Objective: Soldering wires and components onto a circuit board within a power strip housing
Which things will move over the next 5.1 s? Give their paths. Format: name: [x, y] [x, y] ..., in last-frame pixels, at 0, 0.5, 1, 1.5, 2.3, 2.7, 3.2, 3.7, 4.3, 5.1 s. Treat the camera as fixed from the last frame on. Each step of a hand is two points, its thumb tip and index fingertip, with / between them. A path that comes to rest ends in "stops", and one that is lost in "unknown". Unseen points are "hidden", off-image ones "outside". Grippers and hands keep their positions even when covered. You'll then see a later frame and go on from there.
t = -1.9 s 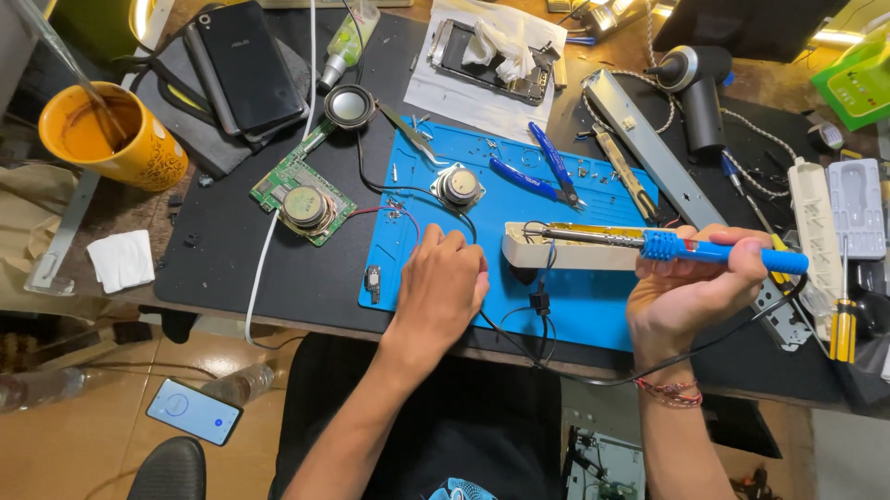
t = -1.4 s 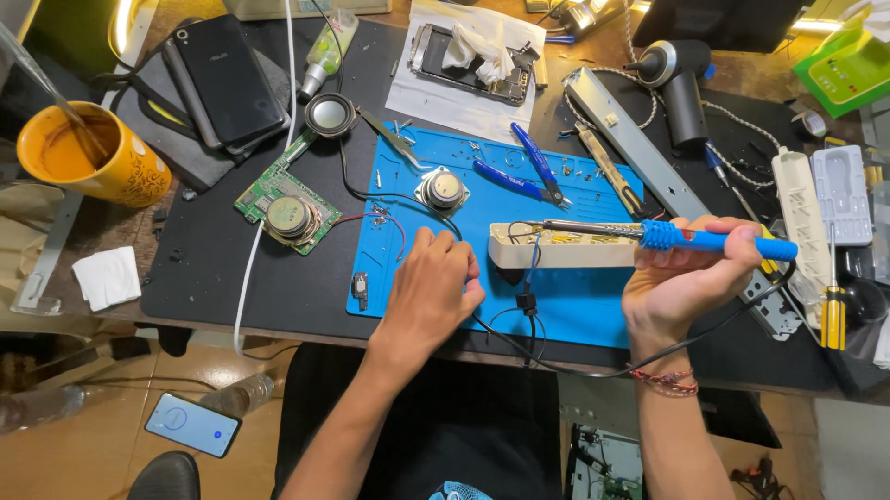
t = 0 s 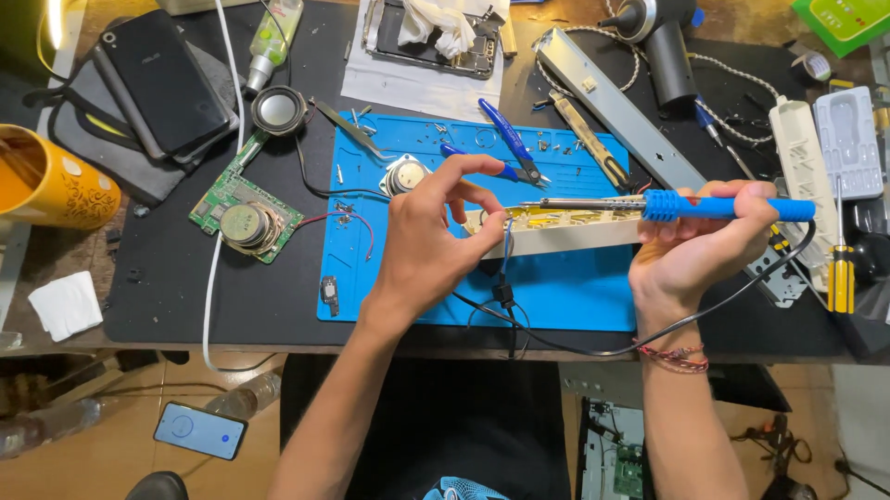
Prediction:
blue soldering iron: [663, 206] [658, 203] [611, 207] [601, 213] [585, 224] [640, 199] [651, 198] [609, 191] [617, 190] [643, 188]
left hand: [499, 218]/[500, 172] [500, 204]/[504, 168] [417, 211]/[398, 186] [392, 208]/[376, 182] [432, 238]/[430, 217] [451, 228]/[439, 222] [457, 217]/[457, 221] [395, 172]/[399, 178] [462, 185]/[461, 189] [477, 189]/[476, 190]
right hand: [760, 195]/[713, 203] [735, 190]/[701, 204] [689, 197]/[660, 193] [678, 205]/[656, 201] [671, 234]/[659, 215] [731, 203]/[702, 188] [735, 195]/[710, 186] [683, 196]/[671, 185] [691, 184]/[669, 184] [720, 178]/[685, 192]

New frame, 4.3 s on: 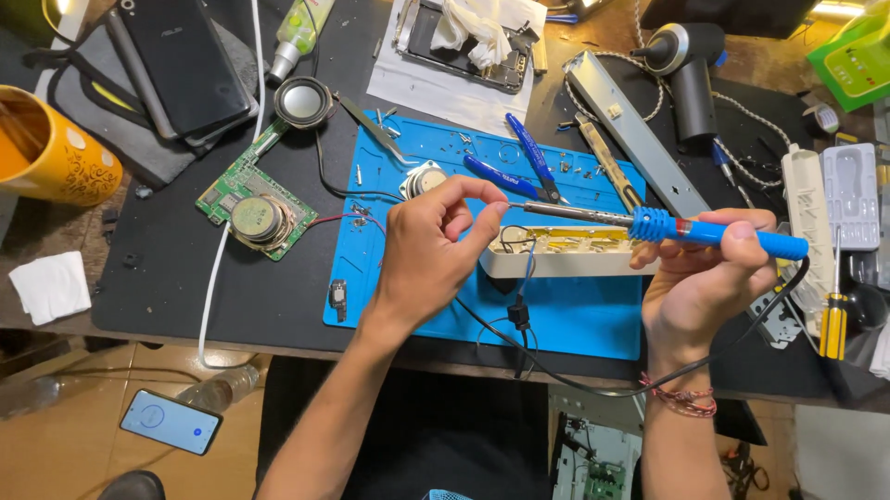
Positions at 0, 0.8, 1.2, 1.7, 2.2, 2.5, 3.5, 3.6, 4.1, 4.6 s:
blue soldering iron: [652, 225] [675, 225] [673, 226] [672, 227] [671, 227] [674, 228] [683, 230] [683, 231] [691, 232] [697, 231]
left hand: [503, 206]/[499, 209] [519, 212]/[518, 212] [521, 210]/[520, 211] [519, 211]/[519, 208] [524, 212]/[524, 212] [526, 214]/[526, 214] [535, 221]/[538, 219] [537, 220]/[536, 221] [492, 209]/[493, 208] [511, 268]/[488, 196]
right hand: [731, 230]/[704, 226] [756, 225]/[717, 234] [762, 223]/[714, 237] [756, 222]/[714, 240] [757, 223]/[710, 239] [763, 222]/[718, 243] [777, 220]/[727, 251] [777, 220]/[727, 251] [782, 224]/[739, 247] [803, 229]/[740, 245]

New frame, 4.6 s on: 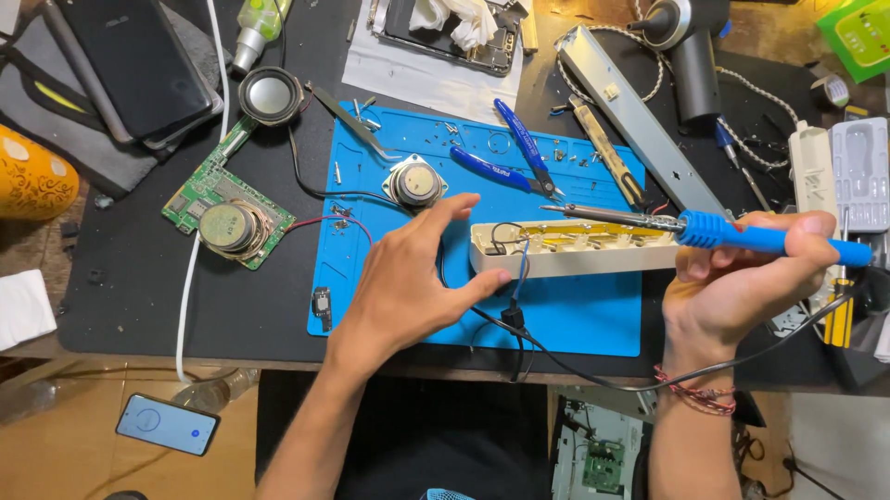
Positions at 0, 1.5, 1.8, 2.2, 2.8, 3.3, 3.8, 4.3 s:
blue soldering iron: [702, 229] [679, 244] [687, 243] [662, 246] [650, 253] [636, 265] [669, 255] [663, 258]
open power strip housing with wires: [573, 249] [580, 269] stops
left hand: [503, 275]/[476, 196] [496, 314]/[503, 227] [493, 314]/[502, 233] [493, 317]/[496, 232] [483, 319]/[497, 235] [486, 319]/[495, 239] [488, 313]/[500, 268] [483, 304]/[504, 278]
right hand: [820, 229]/[749, 244] [769, 222]/[749, 242] [796, 217]/[787, 240] [735, 204]/[733, 237] [717, 218]/[764, 241] [690, 236]/[695, 261] [746, 232]/[763, 251] [733, 239]/[735, 245]

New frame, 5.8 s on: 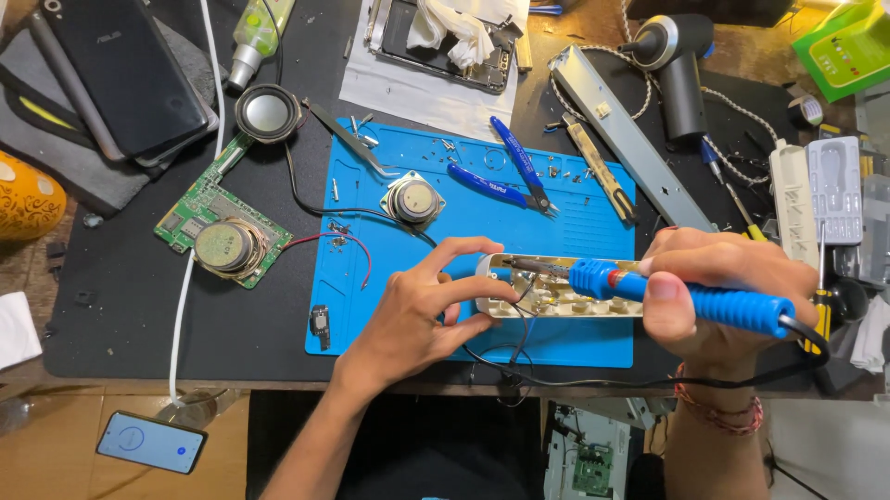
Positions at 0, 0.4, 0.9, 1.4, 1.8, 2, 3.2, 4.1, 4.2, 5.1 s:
blue soldering iron: [626, 285] [635, 284] [628, 284] [630, 287] [653, 287] [637, 287] [690, 273] [737, 245] [733, 245] [754, 259]
left hand: [494, 319]/[510, 303] [492, 318]/[508, 303] [493, 320]/[510, 304] [491, 318]/[508, 306] [492, 318]/[505, 306] [496, 319]/[505, 306] [493, 319]/[501, 305] [502, 342]/[510, 274] [504, 346]/[516, 281] [509, 322]/[511, 273]
right hand: [656, 273]/[653, 268] [674, 273]/[672, 268] [661, 272]/[661, 267] [665, 276]/[661, 271] [710, 280]/[705, 275] [676, 275]/[674, 270] [761, 257]/[775, 266] [845, 308]/[778, 268] [834, 304]/[772, 272] [859, 311]/[793, 273]

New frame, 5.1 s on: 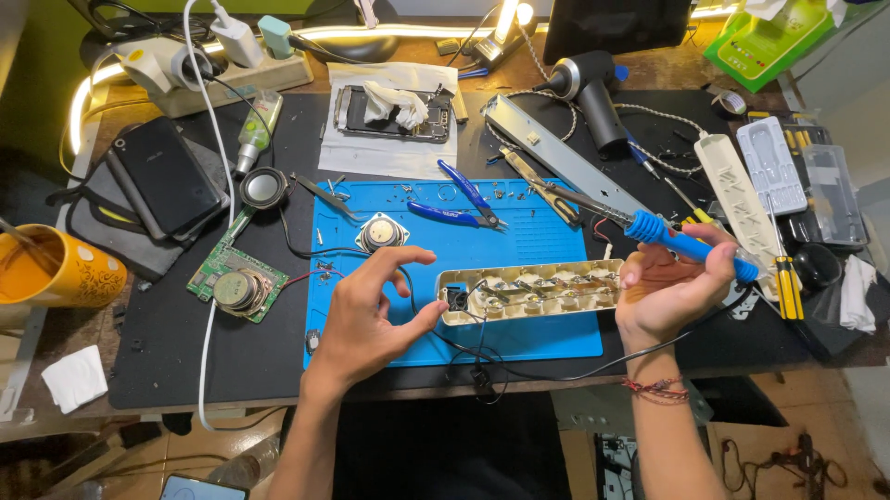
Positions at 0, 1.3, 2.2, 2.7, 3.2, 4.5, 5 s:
blue soldering iron: [647, 228] [629, 211] [396, 247] [397, 251] [406, 255] [424, 253] [419, 253]
worn beige utility knife: [540, 186] [540, 186] [540, 186] [540, 186] [540, 186] [541, 174] [557, 236]
left hand: [441, 307]/[433, 266] [464, 210]/[473, 198] [413, 308]/[424, 290] [469, 342]/[419, 302] [473, 348]/[423, 301] [473, 337]/[431, 305] [470, 335]/[430, 305]
right hand: [732, 251]/[685, 234] [693, 254]/[668, 237] [491, 309]/[465, 260] [515, 337]/[502, 270] [512, 336]/[496, 273] [561, 191]/[549, 171] [565, 246]/[570, 221]

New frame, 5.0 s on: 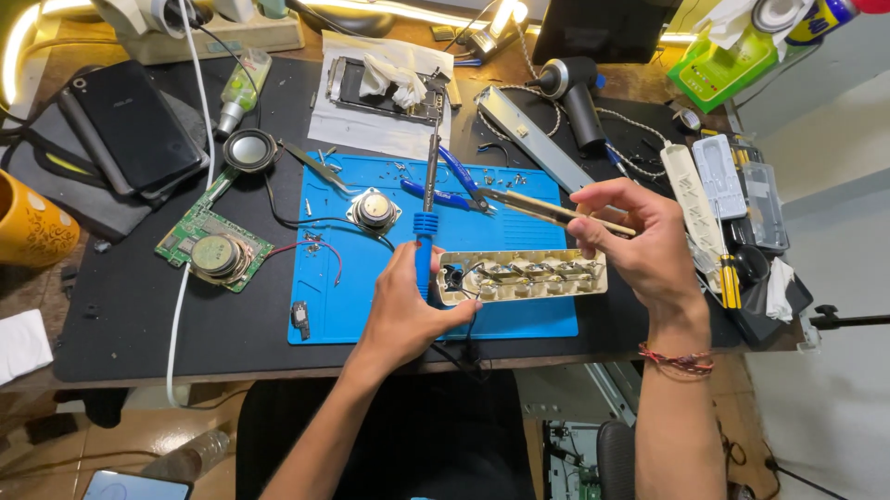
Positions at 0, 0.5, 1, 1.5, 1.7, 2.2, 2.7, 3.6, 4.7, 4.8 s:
worn beige utility knife: [559, 214] [559, 223] [506, 242] [505, 255] [517, 255] [515, 251] [529, 255] [516, 252] [525, 260] [525, 262]
right hand: [570, 222]/[576, 199] [566, 213]/[559, 209] [511, 237]/[503, 241] [511, 255]/[506, 255] [521, 258]/[515, 254] [512, 250]/[505, 253] [531, 259]/[525, 256] [512, 255]/[504, 256] [523, 267]/[516, 265] [522, 269]/[515, 269]

